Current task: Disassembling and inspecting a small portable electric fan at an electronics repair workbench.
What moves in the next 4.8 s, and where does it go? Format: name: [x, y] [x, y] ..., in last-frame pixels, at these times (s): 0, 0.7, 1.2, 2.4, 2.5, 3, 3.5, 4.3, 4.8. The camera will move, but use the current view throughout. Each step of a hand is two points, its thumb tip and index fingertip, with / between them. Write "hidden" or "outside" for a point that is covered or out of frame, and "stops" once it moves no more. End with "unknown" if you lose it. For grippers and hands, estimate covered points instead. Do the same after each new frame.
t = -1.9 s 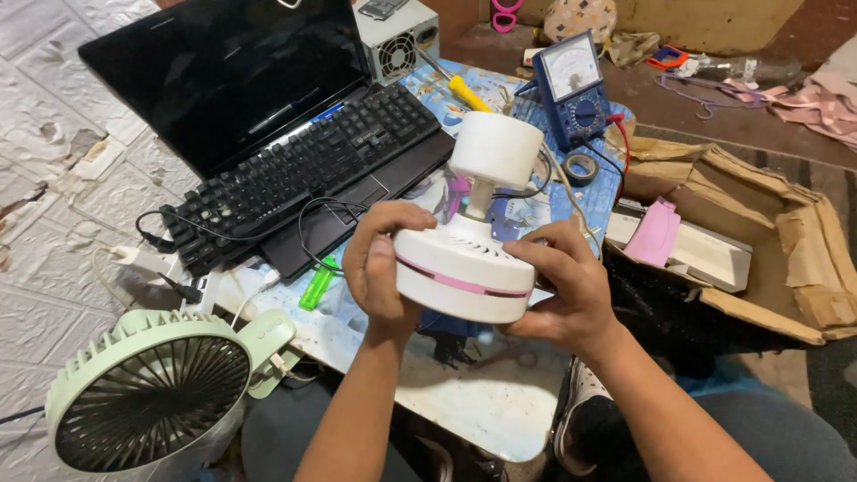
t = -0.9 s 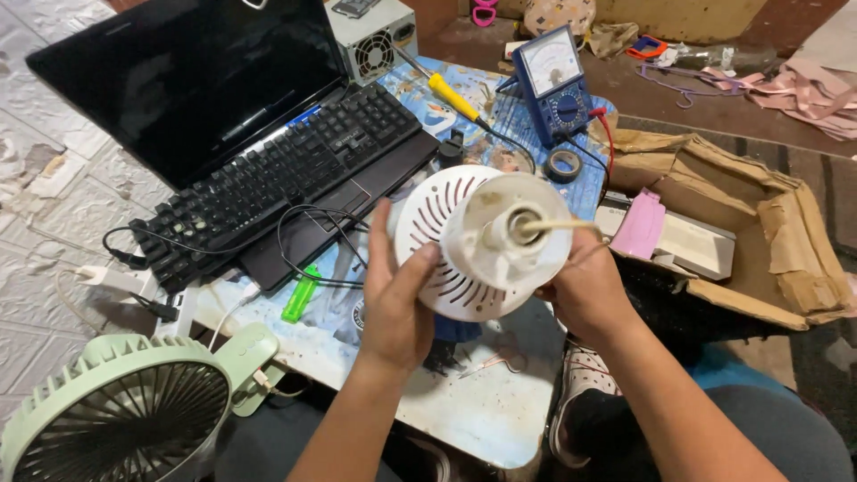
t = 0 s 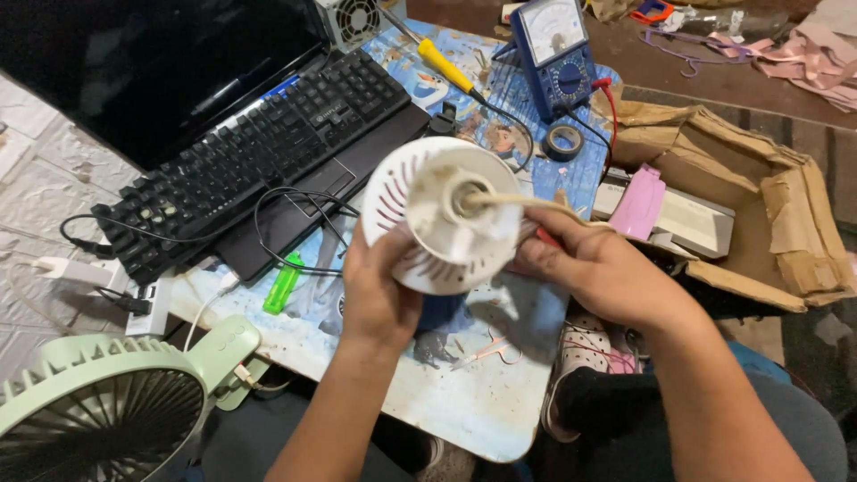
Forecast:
white fan motor housing with pink stripe: [445, 214] [400, 187] [400, 186] [440, 195] [441, 196] [452, 200] stops
small red-handled screwdriver: [546, 240] [497, 237] hidden [523, 223] [549, 224] [509, 234] [495, 246] [490, 244] [487, 247]
left hand: [404, 232]/[396, 195] [367, 199]/[369, 184] [367, 204]/[359, 190] [409, 211]/[396, 198] [409, 213]/[396, 195] [420, 219]/[402, 196] [426, 219]/[408, 197] [417, 217]/[401, 198] [419, 217]/[407, 199]
right hand: [518, 255]/[508, 209] [501, 246]/[494, 226] [482, 243]/[480, 232] [519, 236]/[492, 207] [537, 232]/[533, 198] [522, 232]/[525, 210] [479, 259]/[494, 212] [499, 244]/[484, 210] [507, 243]/[471, 215]

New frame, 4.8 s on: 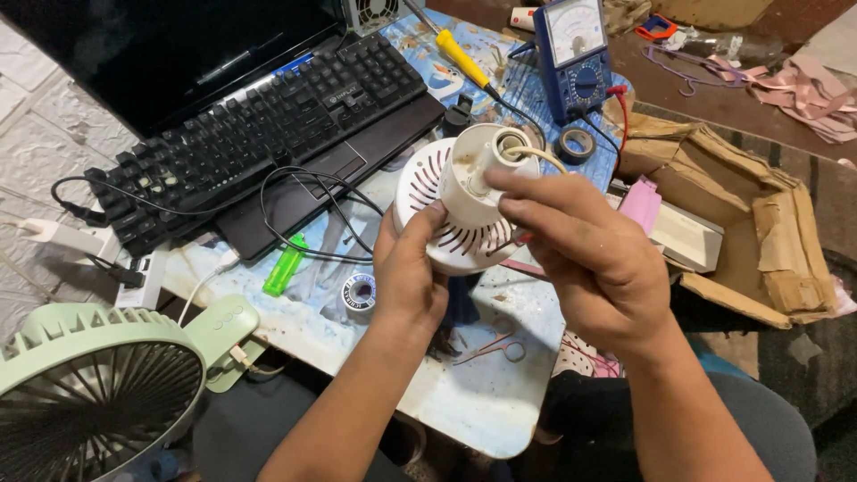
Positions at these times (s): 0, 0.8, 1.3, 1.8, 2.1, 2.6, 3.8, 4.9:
white fan motor housing with pink stripe: [466, 195] [462, 192] [465, 192] [464, 194] [470, 200] [465, 194] [452, 187] [446, 184]
left hand: [436, 208]/[422, 189] [433, 206]/[413, 183] [434, 204]/[415, 183] [433, 204]/[415, 185] [443, 209]/[425, 188] [435, 206]/[414, 183] [422, 201]/[400, 177] [417, 199]/[393, 173]
right hand: [537, 238]/[504, 207] [531, 250]/[510, 208] [525, 244]/[525, 217] [530, 235]/[508, 210] [529, 236]/[510, 202] [521, 248]/[537, 203] [538, 250]/[524, 193] [514, 258]/[530, 214]

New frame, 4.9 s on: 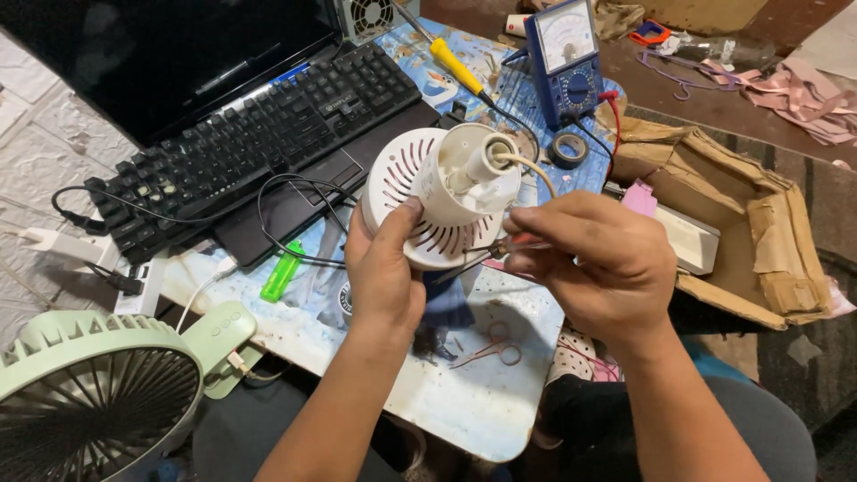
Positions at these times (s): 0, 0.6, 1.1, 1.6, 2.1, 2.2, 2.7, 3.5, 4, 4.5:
white fan motor housing with pink stripe: [439, 190] [439, 190] [440, 191] [439, 190] [440, 185] [443, 177] [421, 181] [442, 205] [444, 205] [449, 201]
small red-handled screwdriver: [512, 244] [516, 246] [504, 245] [509, 241] [514, 234] [522, 227] [488, 259] [494, 274] [490, 280] [502, 264]
left hand: [411, 205]/[387, 180] [410, 204]/[387, 179] [415, 202]/[388, 178] [411, 203]/[388, 178] [420, 204]/[386, 172] [431, 214]/[392, 165] [409, 189]/[364, 152] [433, 206]/[386, 162] [443, 207]/[389, 161] [464, 237]/[406, 159]
right hand: [505, 262]/[519, 218] [510, 266]/[530, 215] [510, 252]/[515, 226] [536, 252]/[512, 202] [538, 227]/[532, 208] [547, 219]/[544, 207] [497, 273]/[506, 247] [500, 284]/[520, 273] [483, 289]/[500, 275] [508, 269]/[508, 251]

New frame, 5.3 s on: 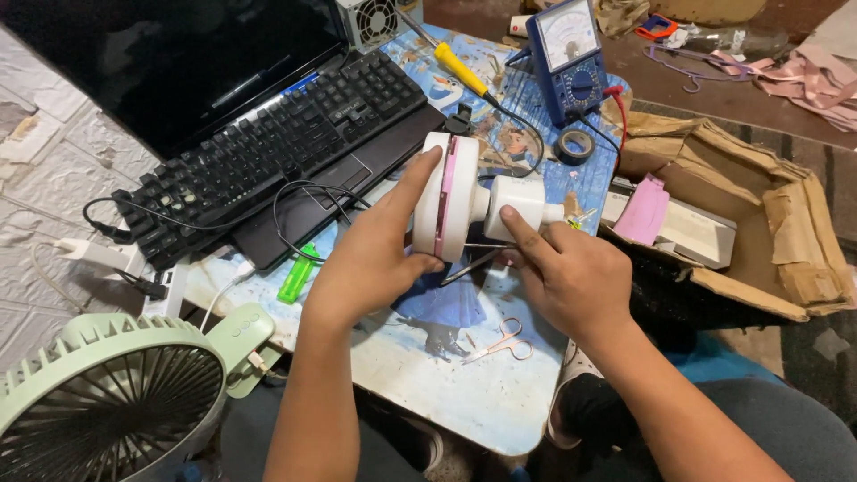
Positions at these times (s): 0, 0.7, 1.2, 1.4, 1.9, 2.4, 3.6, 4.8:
small red-handled screwdriver: [510, 248] [501, 245] [512, 239] [510, 234] [513, 228] [517, 227] [533, 227] [528, 238]
left hand: [430, 268]/[439, 147] [424, 256]/[441, 145] [441, 266]/[453, 144] [432, 270]/[457, 142] [438, 258]/[456, 135] [438, 257]/[458, 138] [464, 260]/[441, 136] [468, 249]/[423, 137]
right hand: [513, 247]/[505, 210] [500, 251]/[495, 212] [502, 245]/[513, 182] [511, 237]/[513, 175] [504, 230]/[515, 168] [503, 228]/[518, 167] [558, 234]/[543, 227] [547, 228]/[536, 226]

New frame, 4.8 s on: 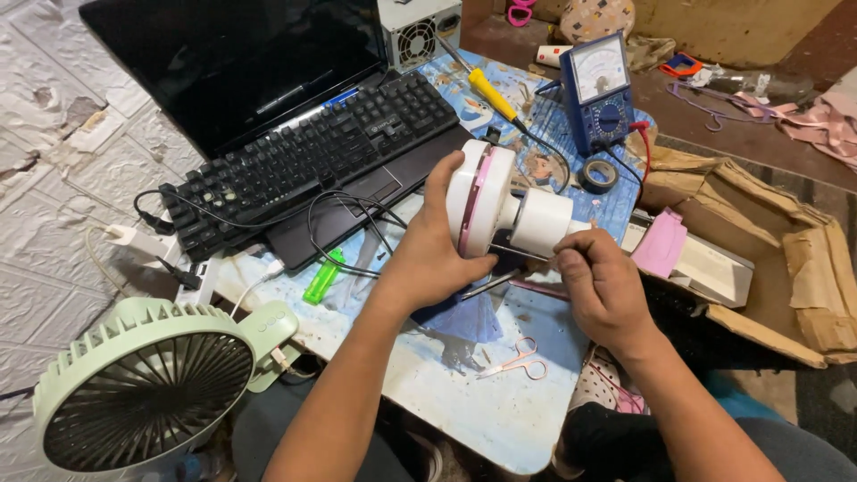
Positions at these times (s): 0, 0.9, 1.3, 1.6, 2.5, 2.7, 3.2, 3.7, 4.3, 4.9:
small red-handled screwdriver: [549, 260] [546, 260] [531, 269] [536, 271] [533, 269] [536, 268] [539, 267] [532, 273] stops
left hand: [492, 265]/[458, 156] [486, 254]/[457, 155] [482, 256]/[455, 154] [472, 255]/[443, 153] [470, 250]/[445, 163] [473, 250]/[443, 164] [473, 251]/[443, 173] [475, 247]/[445, 165] [477, 251]/[444, 177] [483, 251]/[440, 180]
right hand: [569, 251]/[558, 248] [559, 262]/[562, 262] [532, 283]/[535, 269] [550, 291]/[553, 268] [550, 272]/[547, 275] [544, 286]/[565, 257] [542, 287]/[565, 265] [534, 286]/[561, 272] [528, 286]/[548, 273] [536, 282]/[550, 277]

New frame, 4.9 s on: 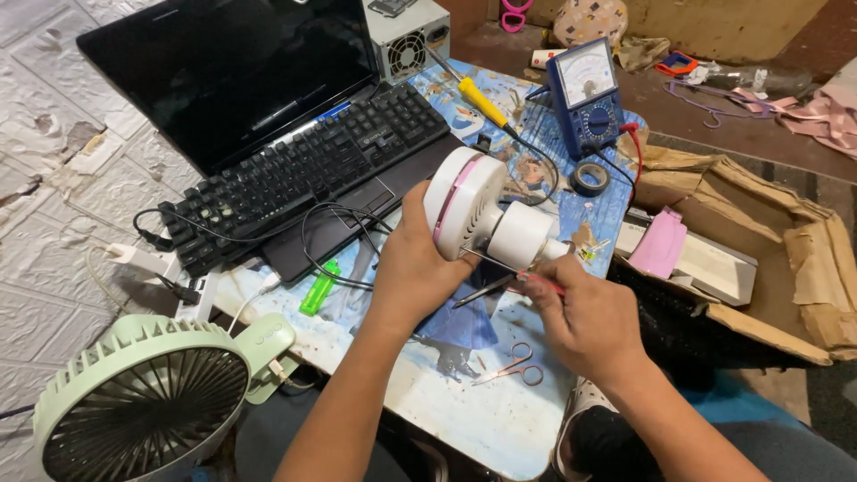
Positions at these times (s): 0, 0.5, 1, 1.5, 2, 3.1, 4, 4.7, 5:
white fan motor housing with pink stripe: [483, 214] [492, 211] [493, 219] [495, 219] [495, 217] [474, 215] [456, 199] [460, 204] [462, 205]
small red-handled screwdriver: [525, 276] [611, 220] hidden hidden hidden hidden hidden [505, 256] [504, 256]
left hand: [476, 256]/[431, 187] [482, 252]/[441, 180] [477, 295]/[444, 171] [467, 288]/[454, 157] [471, 281]/[455, 152] [489, 264]/[430, 159] [451, 229]/[399, 166] [450, 228]/[408, 160] [456, 230]/[416, 161]
right hand: [529, 286]/[545, 280] [620, 234]/[623, 184] [532, 265]/[545, 187] [537, 257]/[542, 184] [531, 255]/[540, 181] [509, 256]/[529, 189] [560, 246]/[529, 209] [518, 269]/[513, 252] [513, 270]/[512, 256]

